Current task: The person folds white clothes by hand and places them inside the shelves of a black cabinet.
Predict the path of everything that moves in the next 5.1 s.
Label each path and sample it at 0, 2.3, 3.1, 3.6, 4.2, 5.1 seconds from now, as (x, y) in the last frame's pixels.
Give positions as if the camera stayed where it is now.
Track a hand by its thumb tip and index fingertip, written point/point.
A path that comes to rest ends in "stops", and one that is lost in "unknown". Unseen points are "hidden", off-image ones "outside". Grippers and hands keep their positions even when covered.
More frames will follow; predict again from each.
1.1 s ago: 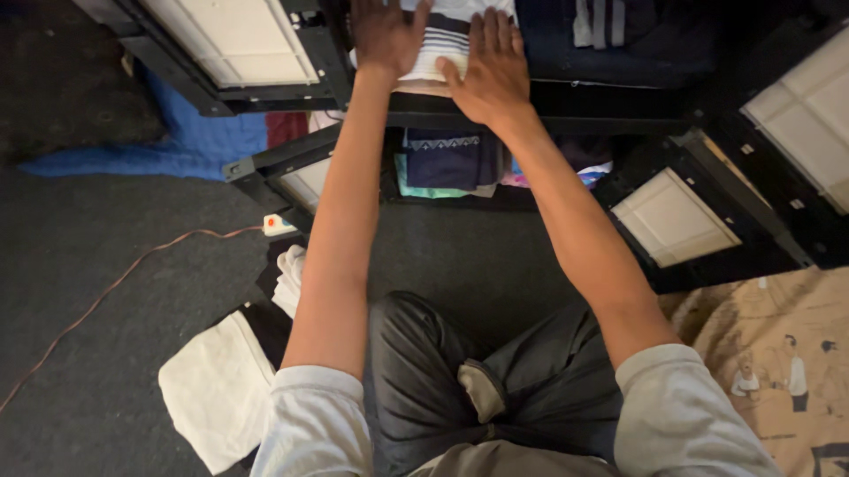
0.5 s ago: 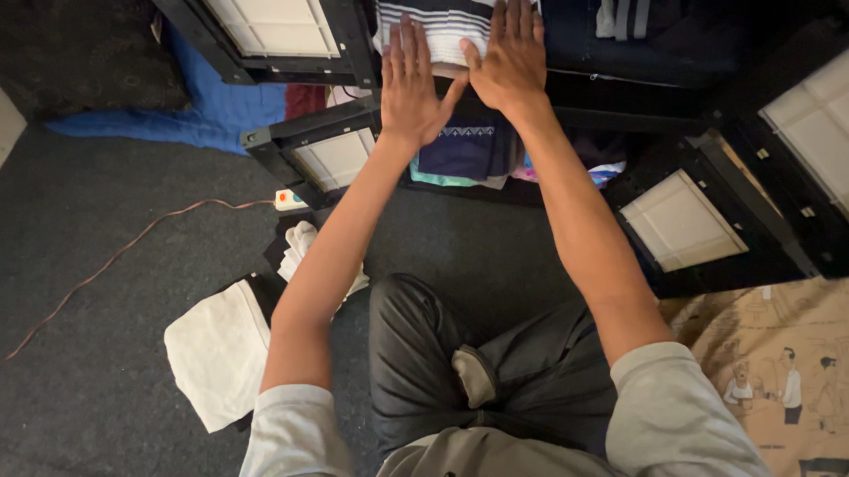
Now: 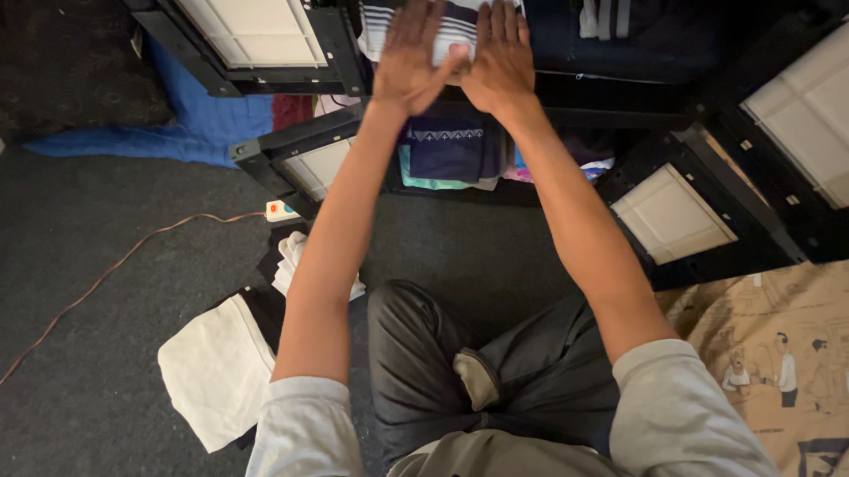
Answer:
left hand: (468, 51)/outside (440, 19)/outside (441, 19)/outside (435, 38)/outside (482, 57)/(454, 1) (446, 78)/(398, 24)
right hand: (456, 46)/(487, 4) outside (438, 110)/(478, 47) (453, 104)/(475, 23) (466, 107)/(478, 33) (461, 104)/(477, 29)

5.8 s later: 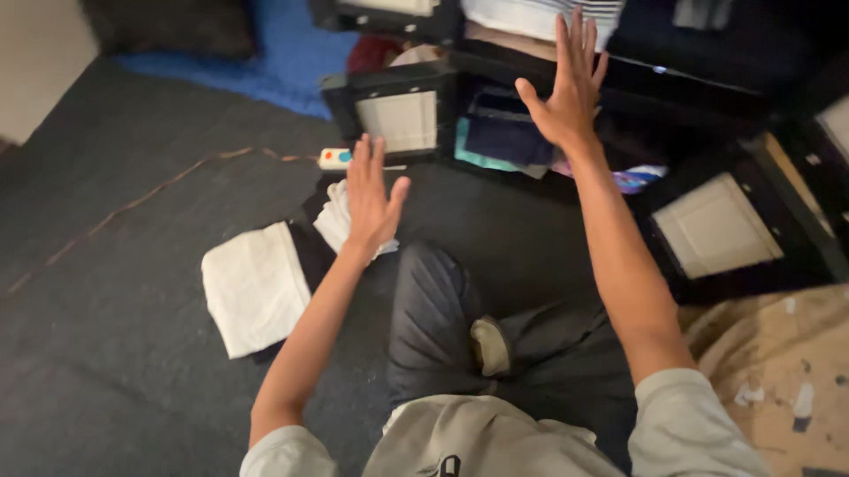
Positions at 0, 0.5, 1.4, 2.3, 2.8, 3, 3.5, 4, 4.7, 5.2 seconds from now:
folded cream-white garment: (255, 288) (255, 288) (270, 279) (246, 291) (250, 288) (262, 255) (385, 220) (519, 181) (566, 164) (545, 172)
left hand: (406, 179)/(377, 140) (242, 241)/(204, 229) (235, 297)/(212, 303) (203, 294)/(212, 299) (196, 284)/(223, 274) (203, 265)/(204, 245) (346, 208)/(347, 179) (476, 174)/(475, 155) (542, 114)/(543, 116) (547, 104)/(544, 110)
right hand: (516, 83)/(562, 17) (320, 184)/(314, 156) (303, 279)/(307, 281) (240, 305)/(219, 288) (250, 297)/(231, 280) (293, 276)/(278, 259) (440, 206)/(404, 215) (564, 191)/(563, 165) (619, 149)/(615, 137) (607, 182)/(589, 165)

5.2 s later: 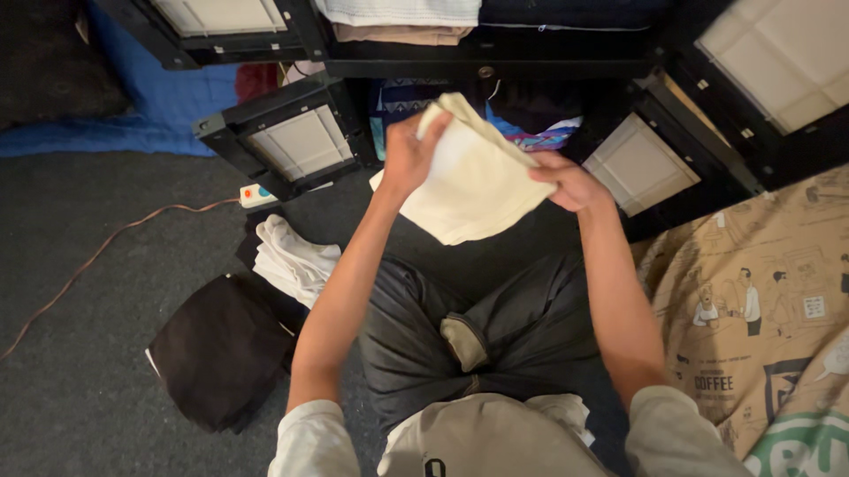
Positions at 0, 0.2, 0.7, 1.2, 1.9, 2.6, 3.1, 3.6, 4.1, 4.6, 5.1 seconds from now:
folded cream-white garment: (471, 175) (472, 191) (458, 175) (491, 166) (483, 182) (473, 157) (472, 161) (469, 147) (471, 148) (455, 166) (458, 185)
left hand: (449, 116)/(450, 120) (480, 135)/(473, 129) (455, 120)/(448, 112) (459, 171)/(451, 163) (472, 181)/(463, 171) (407, 125)/(413, 136) (402, 112)/(411, 134) (398, 75)/(403, 98) (390, 84)/(403, 107) (422, 91)/(421, 106) (482, 117)/(463, 107)
right hand: (531, 171)/(510, 157) (488, 169)/(482, 162) (495, 195)/(491, 182) (498, 134)/(504, 130) (490, 145)/(490, 138) (532, 120)/(528, 120) (543, 120)/(531, 128) (581, 133)/(532, 127) (565, 131)/(539, 122) (509, 175)/(498, 167) (478, 183)/(474, 175)

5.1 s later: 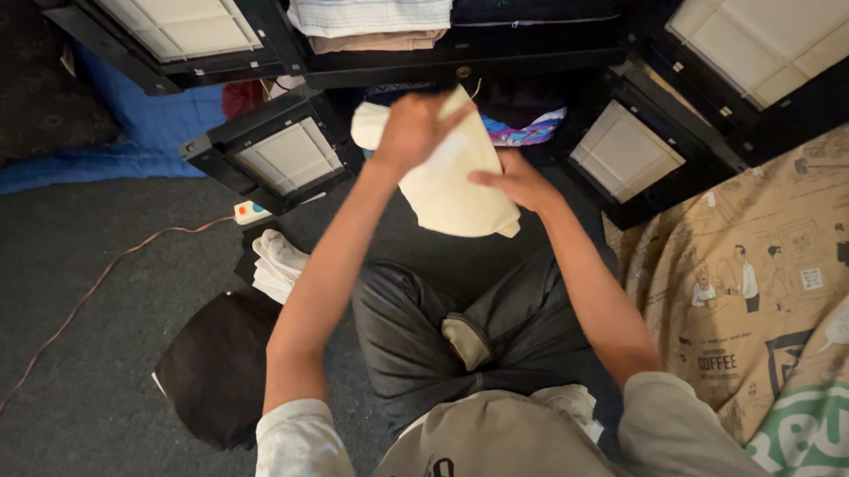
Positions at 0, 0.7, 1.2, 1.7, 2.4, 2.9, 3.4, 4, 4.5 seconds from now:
folded cream-white garment: (451, 179) (472, 182) (492, 167) (498, 169) (473, 153) (490, 148) (469, 155) (467, 172) (467, 164)
left hand: (470, 109)/(451, 100) (486, 149)/(465, 122) (464, 168)/(457, 147) (437, 175)/(442, 156) (422, 130)/(375, 102) (435, 146)/(426, 132) (420, 116)/(424, 115) (465, 105)/(458, 96) (473, 91)/(458, 87)
right hand: (471, 177)/(467, 168) (473, 150)/(474, 144) (493, 151)/(495, 141) (513, 141)/(512, 128) (506, 127)/(504, 113) (515, 120)/(516, 108) (506, 136)/(511, 101) (503, 174)/(488, 157) (488, 188)/(483, 181)

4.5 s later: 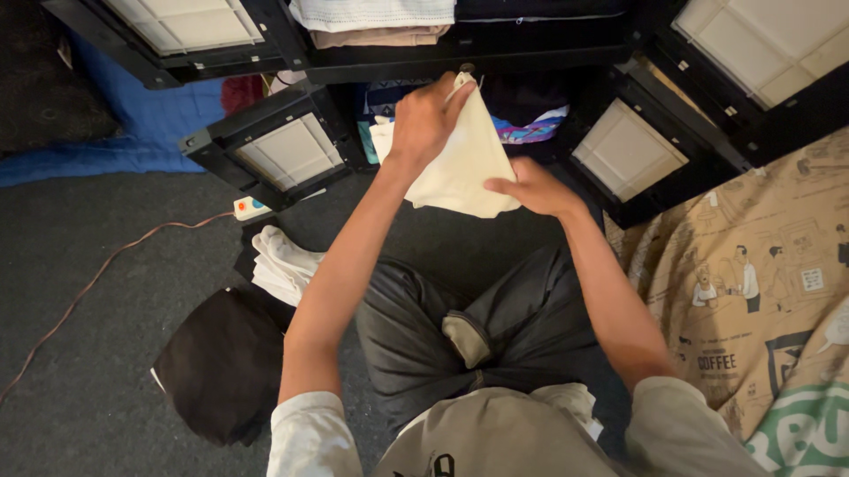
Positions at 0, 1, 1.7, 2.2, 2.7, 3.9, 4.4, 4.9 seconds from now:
folded cream-white garment: (464, 162) (500, 159) (512, 146) (488, 152) (491, 150) (485, 48) (415, 15) (383, 16)
left hand: (470, 88)/(455, 84) (477, 170)/(466, 157) (447, 164)/(445, 152) (407, 119)/(425, 143) (423, 123)/(429, 129) (402, 43)/(412, 30) (363, 29)/(370, 23) (355, 26)/(349, 18)
right hand: (486, 186)/(480, 178) (511, 117)/(509, 114) (559, 95)/(555, 91) (551, 103)/(544, 96) (557, 102)/(549, 96) unknown

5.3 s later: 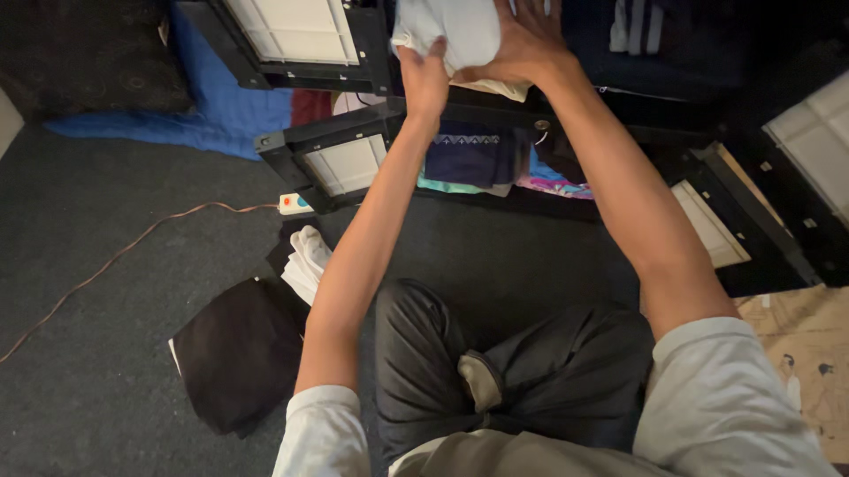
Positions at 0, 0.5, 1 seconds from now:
folded cream-white garment: (464, 37) (433, 34) (476, 29)
left hand: (440, 44)/(417, 26) (528, 39)/(507, 10) (493, 24)/outside
right hand: (462, 91)/outside (486, 73)/outside (473, 97)/outside

